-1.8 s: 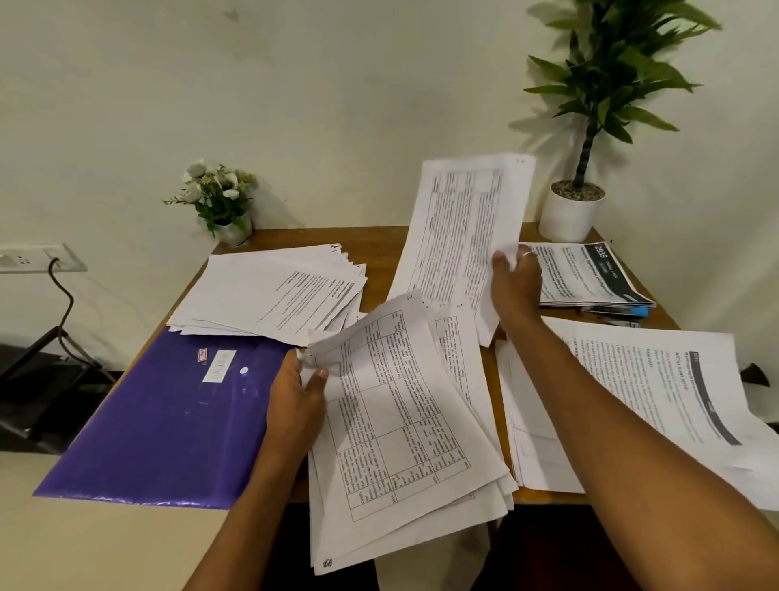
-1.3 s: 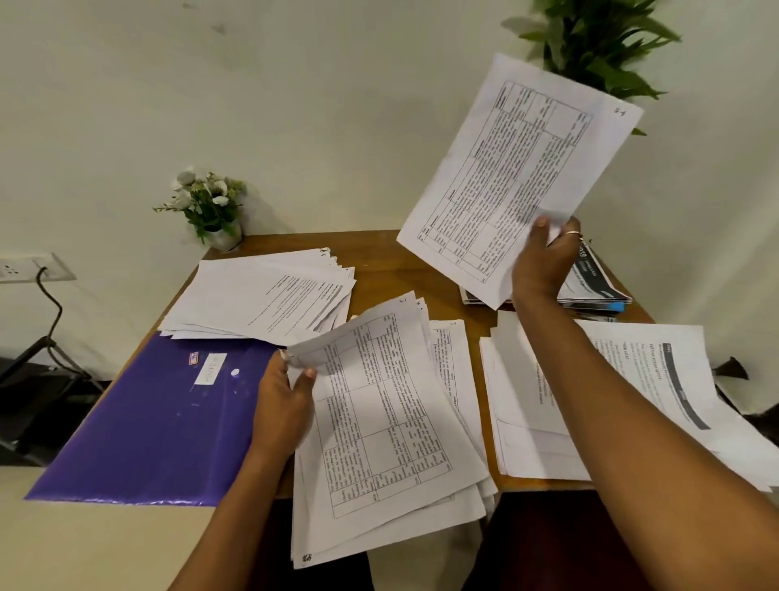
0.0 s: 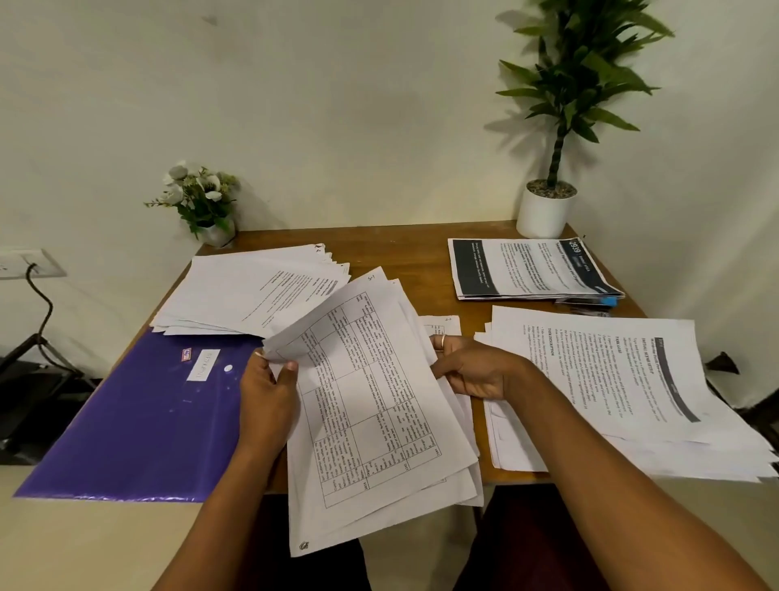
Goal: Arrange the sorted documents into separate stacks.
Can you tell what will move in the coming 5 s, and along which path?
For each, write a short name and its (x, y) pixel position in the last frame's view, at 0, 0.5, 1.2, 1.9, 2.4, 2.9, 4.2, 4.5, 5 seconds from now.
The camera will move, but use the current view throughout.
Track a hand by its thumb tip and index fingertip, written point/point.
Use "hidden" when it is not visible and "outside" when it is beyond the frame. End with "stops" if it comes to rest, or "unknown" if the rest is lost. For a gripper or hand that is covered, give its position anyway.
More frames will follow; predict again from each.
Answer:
stack of papers printed with tables: (369, 408) (377, 413) (370, 424) (363, 301) (361, 297) (354, 295) (173, 437) (177, 433) (193, 410)
left hand: (294, 362)/(286, 347) (296, 364)/(290, 346) (330, 366)/(293, 325) (327, 290)/(330, 287) (327, 297)/(328, 293) (327, 328)/(325, 318) (220, 360)/(229, 362) (230, 361)/(242, 334) (293, 345)/(285, 303)
right hand: (419, 373)/(406, 348) (443, 337)/(455, 319) (393, 360)/(405, 349) (416, 285)/(423, 267) (421, 281)/(422, 281) (414, 301)/(417, 291) (278, 400)/(289, 385) (312, 371)/(327, 345) (320, 328)/(333, 307)

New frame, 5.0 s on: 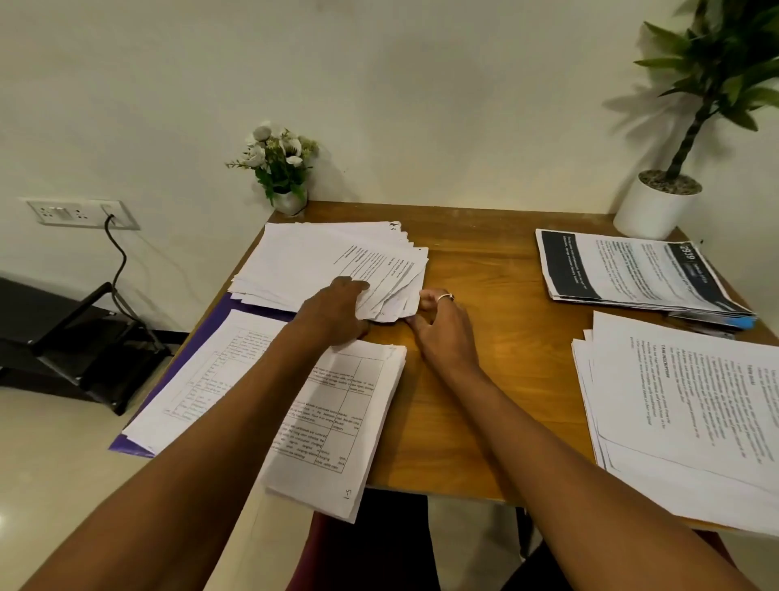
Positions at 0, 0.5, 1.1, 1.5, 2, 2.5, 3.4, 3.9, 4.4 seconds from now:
stack of papers with short text: (331, 266) (343, 255) (344, 247) (348, 246) (380, 242) (610, 238) (607, 386) (615, 398) (663, 440)
left hand: (372, 328)/(365, 283) (394, 313)/(373, 278) (388, 294)/(371, 276) (376, 286)/(369, 275) (429, 240)/(420, 241) (514, 222)/(472, 187) (479, 339)/(465, 332) (488, 345)/(469, 328) (511, 356)/(455, 288)
right hand: (402, 313)/(417, 293) (410, 302)/(418, 275) (403, 296)/(422, 254) (410, 299)/(427, 248) (391, 286)/(418, 252) (607, 235)/(611, 226) (573, 336)/(572, 312) (583, 315)/(598, 300) (575, 344)/(573, 340)

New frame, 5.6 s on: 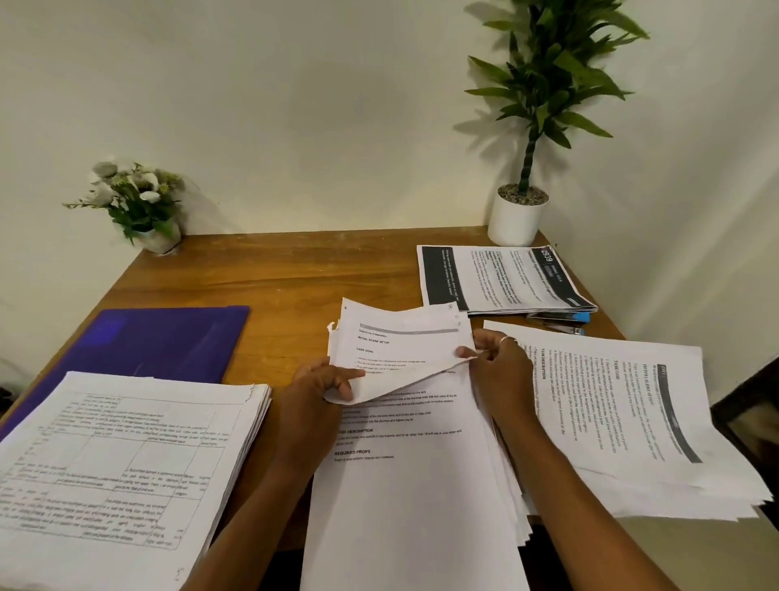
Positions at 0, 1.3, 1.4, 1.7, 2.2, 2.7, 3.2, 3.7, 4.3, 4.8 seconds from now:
stack of papers with short text: (411, 445) (382, 427) (377, 426) (393, 435) (410, 498) (401, 446) (407, 451) (395, 449) (407, 451) (409, 448)
single text sheet with gray header: hidden (451, 324) (453, 318) (512, 228) (422, 347) (391, 433) (417, 438) (426, 466) (427, 457) (416, 450)
left hand: (344, 385)/(356, 394) (289, 325)/(286, 319) (287, 330)/(285, 324) (301, 359)/(297, 346) (305, 357)/(303, 355) (329, 370)/(313, 357) (306, 356)/(315, 369) (295, 356)/(306, 370) (294, 353)/(306, 372) (300, 357)/(315, 366)
right hand: (462, 345)/(474, 332) (466, 320)/(472, 309) (496, 287)/(502, 277) (586, 213)/(590, 207) (468, 302)/(469, 292) (416, 369)/(436, 341) (429, 357)/(430, 334) (425, 399)/(426, 369) (438, 379)/(428, 368) (440, 372)/(433, 347)

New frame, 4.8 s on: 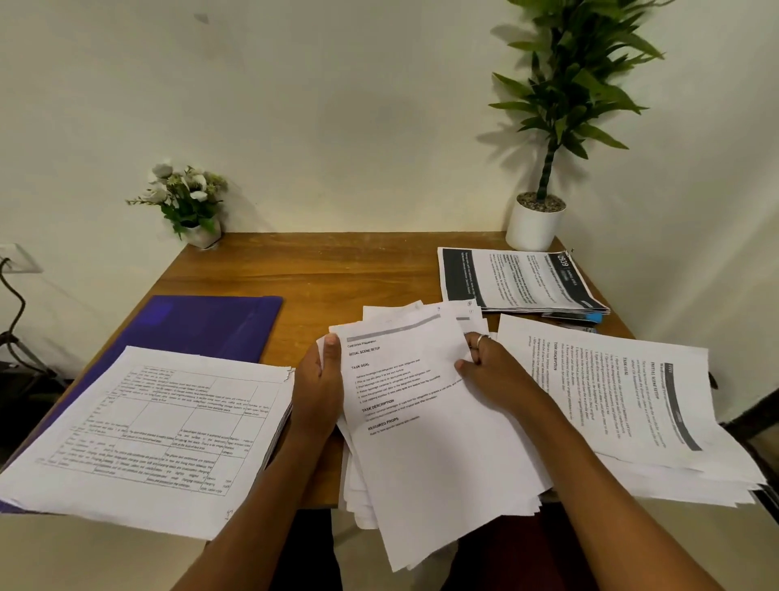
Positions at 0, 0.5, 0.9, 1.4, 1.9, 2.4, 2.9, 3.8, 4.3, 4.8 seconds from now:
stack of papers with short text: (428, 426) (429, 435) (430, 434) (429, 430) (431, 431) (430, 430) (432, 437) (410, 441) (433, 432) (438, 436)
single text sheet with gray header: hidden hidden hidden hidden (469, 328) (468, 324) (480, 297) (444, 434) (445, 439) (445, 447)
left hand: (334, 337)/(346, 347) (357, 355)/(350, 340) (356, 355)/(352, 343) (356, 355)/(354, 344) (358, 356)/(352, 342) (356, 355)/(350, 341) (360, 353)/(354, 344) (350, 343)/(355, 359) (356, 348)/(342, 339) (357, 354)/(337, 337)
right hand: (458, 361)/(452, 339) (485, 337)/(473, 328) (464, 343)/(479, 322) (466, 338)/(482, 318) (469, 337)/(484, 315) (465, 340)/(476, 324) (527, 257)/(533, 253) (460, 345)/(461, 339) (448, 356)/(461, 339) (462, 343)/(467, 338)

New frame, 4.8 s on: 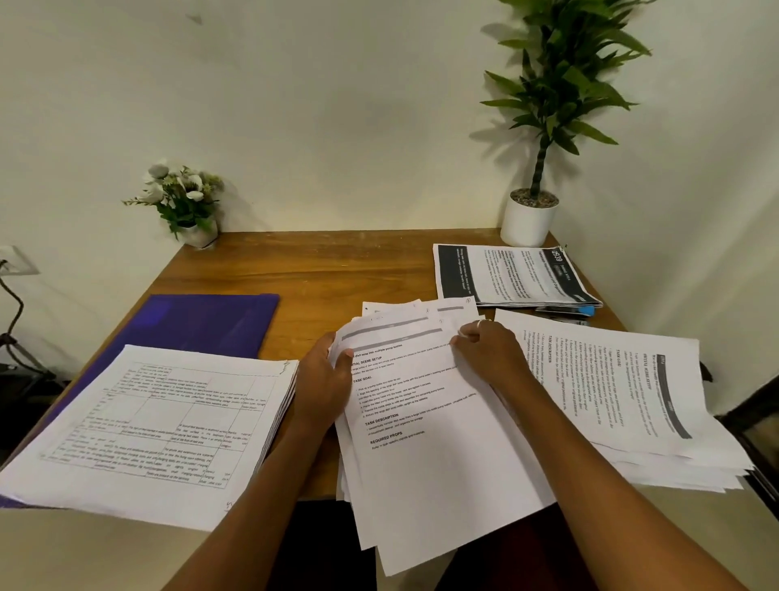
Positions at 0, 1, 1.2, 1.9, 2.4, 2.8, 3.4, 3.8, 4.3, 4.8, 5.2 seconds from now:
stack of papers with short text: (433, 429) (436, 434) (436, 432) (438, 433) (435, 434) (441, 495) (430, 435) stops
single text sheet with gray header: (441, 439) (442, 442) (442, 440) (441, 436) (441, 436) (453, 502) hidden hidden hidden hidden hidden
single text sheet with gray header: hidden hidden (443, 310) (441, 299) (477, 243) (433, 338) (434, 435) stops
left hand: (352, 349)/(333, 333) (354, 348)/(333, 330) (355, 348)/(333, 331) (354, 349)/(334, 331) (355, 349)/(339, 332) (353, 346)/(350, 349) (360, 349)/(339, 332) (357, 351)/(339, 332) (357, 351)/(335, 332) (358, 351)/(341, 333) (357, 352)/(334, 331)
right hand: (456, 337)/(462, 333) (450, 337)/(471, 317) (451, 330)/(473, 308) (467, 315)/(473, 312) (549, 205)/(551, 208) (475, 265)/(473, 266) (442, 355)/(453, 339) (447, 349)/(459, 332) (453, 346)/(459, 330) (481, 342)/(485, 325) (487, 345)/(475, 333)

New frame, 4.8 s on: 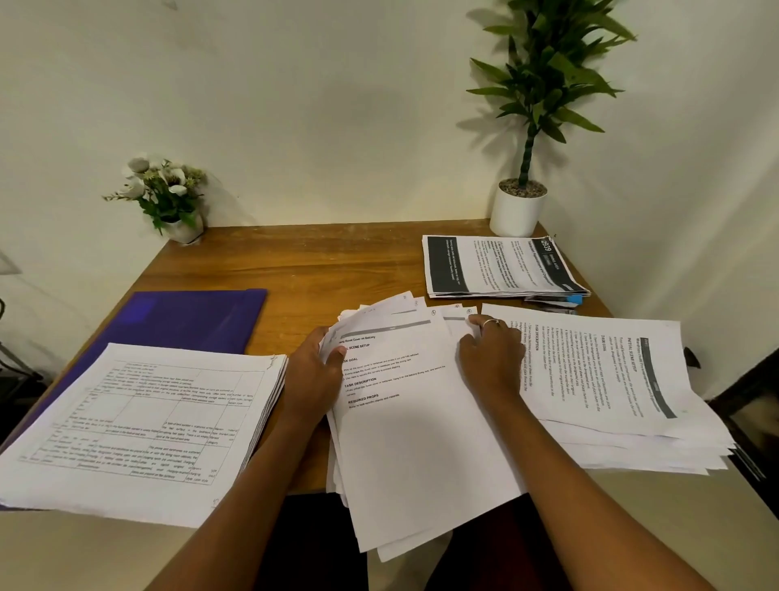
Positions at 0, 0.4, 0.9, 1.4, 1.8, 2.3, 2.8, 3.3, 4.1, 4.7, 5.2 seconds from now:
right hand: (470, 333)/(474, 315) (476, 336)/(464, 324) (454, 331)/(454, 321) (445, 336)/(453, 314) (440, 335)/(452, 311) (446, 332)/(447, 315) (445, 338)/(451, 332) (446, 336)/(454, 335) (449, 335)/(461, 333) (449, 335)/(462, 331) (449, 334)/(455, 332)

